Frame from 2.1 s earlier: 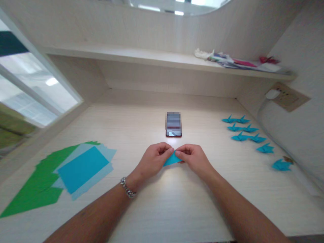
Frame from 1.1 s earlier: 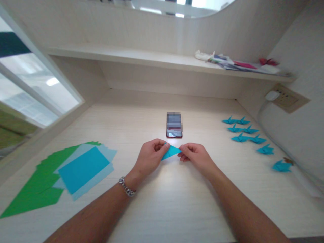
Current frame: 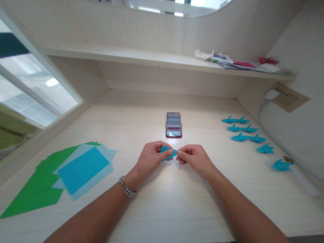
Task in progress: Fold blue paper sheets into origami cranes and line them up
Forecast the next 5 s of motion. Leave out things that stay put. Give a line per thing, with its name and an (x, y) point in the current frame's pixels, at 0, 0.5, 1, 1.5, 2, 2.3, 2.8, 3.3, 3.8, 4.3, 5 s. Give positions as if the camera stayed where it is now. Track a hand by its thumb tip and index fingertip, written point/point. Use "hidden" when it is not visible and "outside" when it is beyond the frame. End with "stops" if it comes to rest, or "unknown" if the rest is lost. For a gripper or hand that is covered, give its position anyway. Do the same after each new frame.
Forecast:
folded blue origami paper: (169, 151) (168, 150) (168, 153) (170, 153) (172, 161) (164, 149) (172, 159) (180, 156) (178, 162) (176, 155) (168, 150)
left hand: (174, 151)/(173, 152) (174, 149)/(174, 150) (175, 151)/(175, 154) (171, 146)/(171, 150) (174, 153)/(173, 157) (166, 143)/(164, 147) (174, 152)/(174, 156) (168, 156)/(172, 158) (170, 157)/(174, 160) (173, 150)/(173, 153) (167, 142)/(166, 147)
right hand: (176, 152)/(177, 158) (176, 154)/(176, 153) (177, 152)/(178, 155) (181, 149)/(180, 154) (181, 158)/(178, 160) (187, 151)/(186, 153) (181, 150)/(181, 153) (187, 145)/(188, 151) (184, 149)/(184, 154) (186, 146)/(185, 150) (187, 149)/(187, 153)

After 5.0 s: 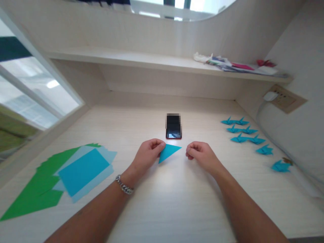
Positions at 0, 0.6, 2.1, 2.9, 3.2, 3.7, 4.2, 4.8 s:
folded blue origami paper: (168, 151) (176, 154) (176, 148) (180, 151) (182, 156) (183, 156) (177, 148) (176, 143)
left hand: (167, 144)/(166, 149) (180, 163)/(177, 152) (180, 158)/(174, 150) (174, 145)/(177, 146) (178, 151)/(177, 148) (178, 153)/(178, 149) (174, 146)/(172, 144) (173, 145)/(171, 143)
right hand: (187, 150)/(186, 154) (181, 148)/(183, 156) (179, 152)/(176, 150) (184, 152)/(177, 149) (183, 153)/(177, 149) (184, 154)/(180, 148) (181, 147)/(183, 141) (184, 144)/(186, 139)

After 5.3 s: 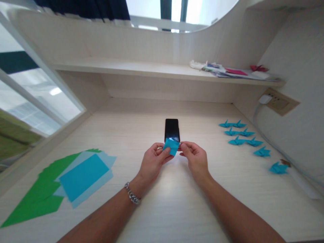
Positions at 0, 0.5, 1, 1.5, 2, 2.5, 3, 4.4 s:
folded blue origami paper: (172, 146) (174, 156) (175, 158) (175, 161) (175, 163) (173, 158) (171, 153) (171, 152)
left hand: (171, 149)/(167, 148) (174, 153)/(172, 149) (175, 154)/(176, 148) (176, 156)/(175, 152) (177, 158)/(174, 155) (177, 158)/(176, 156) (176, 157)/(174, 154) (176, 157)/(174, 156)
right hand: (181, 147)/(181, 144) (178, 152)/(178, 147) (178, 152)/(177, 148) (177, 152)/(177, 148) (176, 152)/(177, 147) (175, 153)/(176, 148) (174, 154)/(175, 152) (176, 151)/(178, 154)

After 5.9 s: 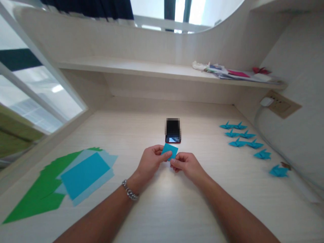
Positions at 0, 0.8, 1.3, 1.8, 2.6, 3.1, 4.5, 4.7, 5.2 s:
folded blue origami paper: (170, 151) (169, 156) (169, 157) (170, 159) (170, 160) (170, 160) (172, 164) (170, 164) (172, 161)
left hand: (173, 154)/(172, 152) (173, 152)/(172, 155) (170, 151)/(172, 156) (171, 152)/(172, 158) (171, 154)/(171, 159) (171, 154)/(172, 160) (173, 155)/(175, 158) stops
right hand: (170, 160)/(173, 165) (175, 152)/(175, 163) (182, 146)/(178, 148) (178, 140)/(178, 135) (179, 138)/(178, 132) (179, 129)/(180, 126) (175, 157)/(177, 162) (174, 157)/(176, 161) (176, 154)/(177, 160)

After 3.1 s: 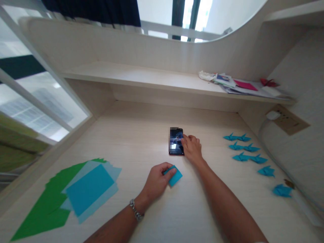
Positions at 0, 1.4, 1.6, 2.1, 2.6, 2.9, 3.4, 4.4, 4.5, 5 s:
folded blue origami paper: (175, 175) (176, 179) (175, 180) (177, 177) (177, 176) (178, 176) (178, 178) (176, 182) stops
left hand: (176, 170)/(176, 175) (178, 171)/(179, 173) (178, 169)/(178, 172) (179, 170)/(178, 171) (177, 168)/(178, 172) (174, 164)/(175, 167) (179, 172)/(177, 171) (174, 175)/(176, 173) (174, 175)/(175, 173) (176, 177)/(178, 175)
right hand: (184, 140)/(183, 136) (179, 173)/(182, 176) (179, 173)/(180, 176) (181, 170)/(182, 175) (180, 172)/(182, 172) (181, 172)/(183, 173) (180, 174)/(181, 173) (180, 180)/(178, 174) stops

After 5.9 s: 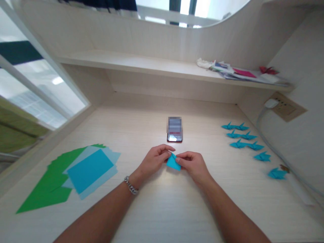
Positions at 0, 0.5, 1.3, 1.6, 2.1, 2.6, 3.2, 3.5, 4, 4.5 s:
right hand: (176, 160)/(176, 158) (175, 160)/(174, 158) (175, 160)/(175, 158) (175, 160)/(175, 158) (174, 161)/(174, 158) (174, 160)/(174, 159) (174, 160)/(175, 159) (174, 159)/(174, 160) (174, 159)/(175, 163) (174, 159)/(175, 165)

